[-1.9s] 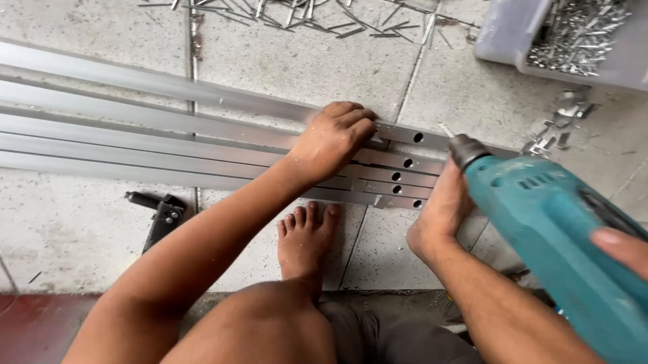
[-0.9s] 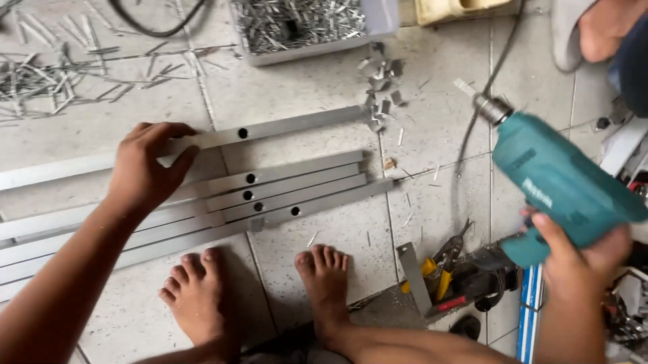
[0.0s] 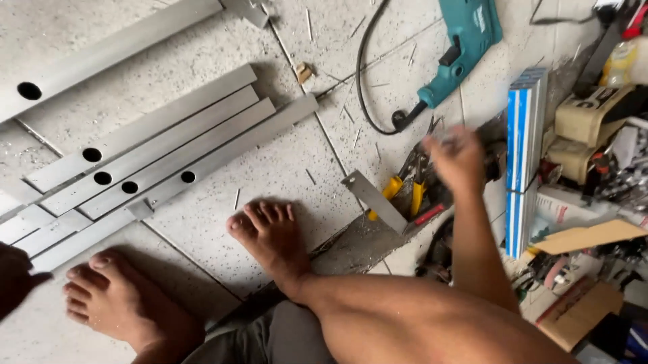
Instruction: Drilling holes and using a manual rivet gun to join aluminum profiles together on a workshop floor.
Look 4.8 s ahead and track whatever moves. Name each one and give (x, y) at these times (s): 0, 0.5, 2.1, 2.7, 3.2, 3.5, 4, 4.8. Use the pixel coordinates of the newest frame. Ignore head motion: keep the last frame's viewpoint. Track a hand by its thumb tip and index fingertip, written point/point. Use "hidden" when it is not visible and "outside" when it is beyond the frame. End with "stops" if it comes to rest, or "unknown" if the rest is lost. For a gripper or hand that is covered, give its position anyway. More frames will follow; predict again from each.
left hand: (102, 258)/(81, 270) (106, 272)/(92, 281) outside/(52, 350) outside outside/(3, 358) (89, 350)/(59, 343) (68, 326)/(34, 325) (75, 324)/(57, 330)
right hand: (429, 140)/(449, 127) (255, 218)/(270, 208) unknown

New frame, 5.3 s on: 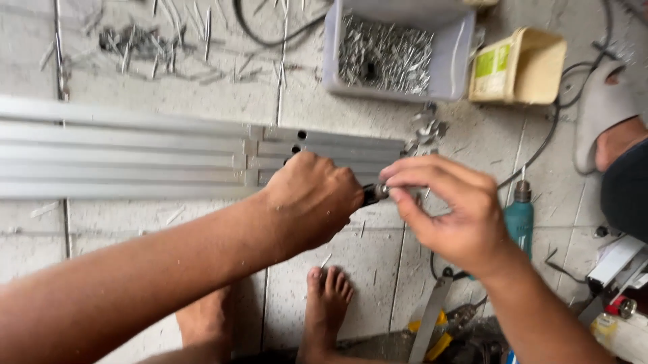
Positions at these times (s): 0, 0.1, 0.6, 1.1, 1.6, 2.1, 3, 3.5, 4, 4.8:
black rivet gun with yellow grips: (367, 194) (365, 181) (444, 185) (416, 197) (353, 232) (339, 223) (338, 221) (342, 224) (345, 239) (342, 231)
silver blind rivet: (386, 188) (393, 176) (454, 126) (366, 141) (303, 203) hidden hidden hidden hidden hidden
left hand: (334, 205)/(326, 203) (343, 193)/(334, 188) (451, 205)/(420, 176) (348, 226)/(337, 184) (276, 200)/(273, 192) (278, 195)/(274, 196) (314, 232)/(320, 199) (316, 224)/(323, 216) (313, 228)/(329, 217) (318, 234)/(327, 223)
right hand: (395, 190)/(394, 180) (389, 197)/(393, 159) (336, 248)/(336, 200) (398, 247)/(375, 236) (360, 255)/(367, 274) (358, 240)/(359, 265) (346, 231)/(365, 237) (390, 253)/(385, 240) (385, 278)/(398, 264) (396, 272)/(397, 254)

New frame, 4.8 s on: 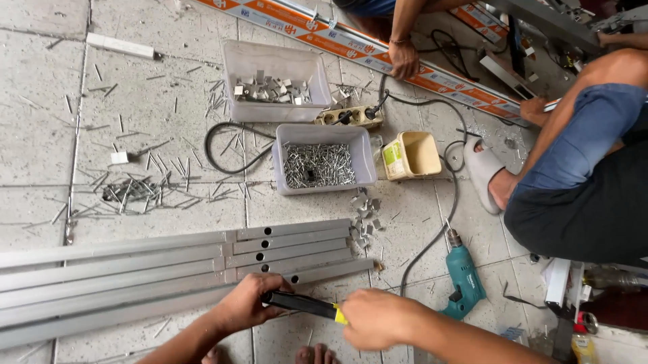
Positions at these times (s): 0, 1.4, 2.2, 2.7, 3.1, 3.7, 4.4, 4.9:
black rivet gun with yellow grips: (304, 304) (305, 290) (304, 292) (305, 291) (305, 290) (310, 295) (319, 304) (324, 303)
long aluminum profile with hole: (182, 302) (182, 302) (182, 302) (182, 302) (182, 302) (182, 302) (165, 314) (170, 313)
left hand: (284, 314)/(289, 300) (285, 305)/(283, 279) (248, 297)/(248, 291) (248, 298)/(246, 296) (249, 303)/(245, 293) (275, 316)/(255, 270) (282, 310)/(283, 295) (290, 309)/(289, 297)
right hand: (358, 328)/(357, 313) (337, 320)/(334, 298) (332, 321)/(342, 296) (337, 312)/(343, 303) (340, 308)/(345, 304) (340, 313)/(354, 308) (369, 323)/(378, 317) (378, 326)/(378, 310)

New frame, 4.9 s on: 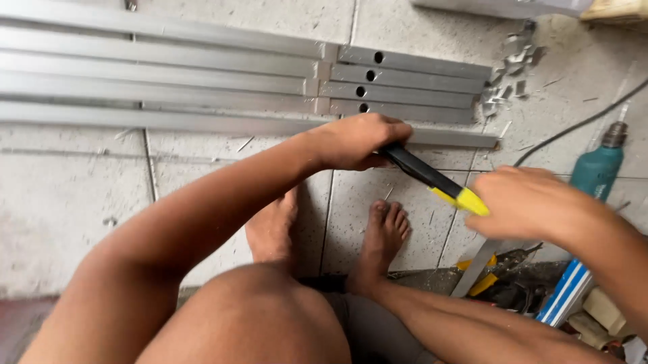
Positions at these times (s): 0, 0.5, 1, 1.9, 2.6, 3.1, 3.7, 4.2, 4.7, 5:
black rivet gun with yellow grips: (425, 175) (409, 165) (404, 167) (402, 160) (452, 64) (357, 91) (341, 181) (369, 177) (362, 176) (362, 167)
silver blind rivet: hidden hidden hidden hidden hidden hidden hidden (415, 95) (410, 131) (408, 129)
left hand: (384, 167)/(390, 155) (346, 162)/(351, 125) (337, 138)/(339, 121) (343, 137)/(336, 143) (346, 151)/(340, 122) (406, 121)/(388, 79) (350, 205)/(323, 186) (377, 198)/(344, 182) (372, 194)/(338, 188) (374, 187)/(343, 181)
right hand: (478, 223)/(485, 206) (433, 214)/(445, 172) (423, 212)/(440, 188) (425, 192)/(447, 194) (451, 90)/(482, 110) (452, 139)/(462, 145) unknown

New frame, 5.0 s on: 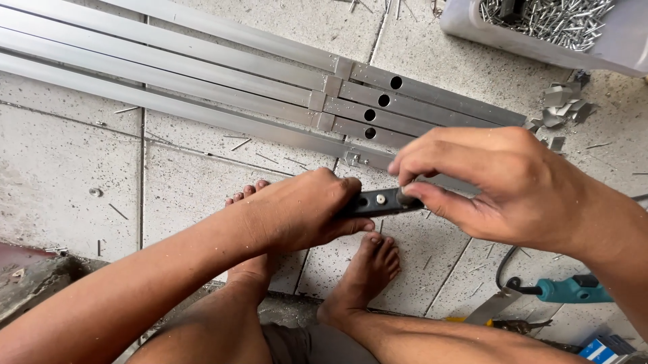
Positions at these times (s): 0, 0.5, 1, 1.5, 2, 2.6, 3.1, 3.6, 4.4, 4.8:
black rivet gun with yellow grips: (356, 204) (502, 63) (573, 83) (467, 180) (426, 200) (394, 185) (382, 183) (373, 174) (390, 181) (400, 177)
long aluminum profile with hole: (258, 106) (258, 106) (258, 106) (258, 106) (258, 106) (196, 119) (201, 123) (208, 123) (234, 122) (232, 124)
silver blind rivet: (404, 188) outside outside (416, 112) (371, 143) (338, 136) hidden hidden hidden hidden
left hand: (364, 227)/(334, 214) (514, 76)/(459, 82) (583, 99)/(558, 94) (329, 138)/(333, 115) (331, 133)/(324, 130) (325, 140)/(325, 132) (327, 135)/(326, 125) (323, 134)/(322, 121) (358, 179)/(366, 159) (359, 176)/(368, 154)
right hand: (422, 196)/(409, 174) (426, 150)/(429, 117) (443, 226)/(427, 175) (455, 235)/(431, 233) (422, 246)/(421, 256) (400, 225)/(406, 245) (397, 215)/(398, 241) (391, 202)/(402, 225) (422, 225)/(436, 214) (433, 245)/(452, 204)

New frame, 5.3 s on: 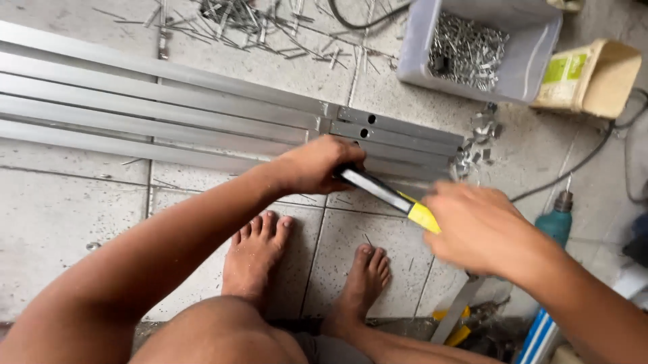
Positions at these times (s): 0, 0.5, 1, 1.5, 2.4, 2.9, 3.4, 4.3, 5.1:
black rivet gun with yellow grips: (383, 192) (375, 185) (377, 186) (382, 191) (389, 98) (337, 201) (353, 215) (303, 222) (322, 214)
long aluminum profile with hole: (243, 145) (248, 148) (250, 147) (248, 147) (267, 154) stops
silver blind rivet: hidden hidden hidden hidden hidden hidden hidden (355, 82) (376, 188)
left hand: (352, 188)/(356, 169) (354, 190)/(358, 172) (359, 192)/(361, 174) (357, 190)/(362, 169) (416, 122)/(403, 71) (343, 223)/(331, 195) (347, 232)/(341, 207) (299, 238)/(290, 221) (316, 235)/(314, 213)
right hand: (419, 220)/(429, 214) (406, 216)/(411, 206) (405, 215)/(412, 204) (398, 222)/(410, 205) (472, 155)/(452, 126) (461, 51)/(455, 39) (450, 96)/(453, 91) (359, 86)/(355, 80) (377, 180)/(377, 184)

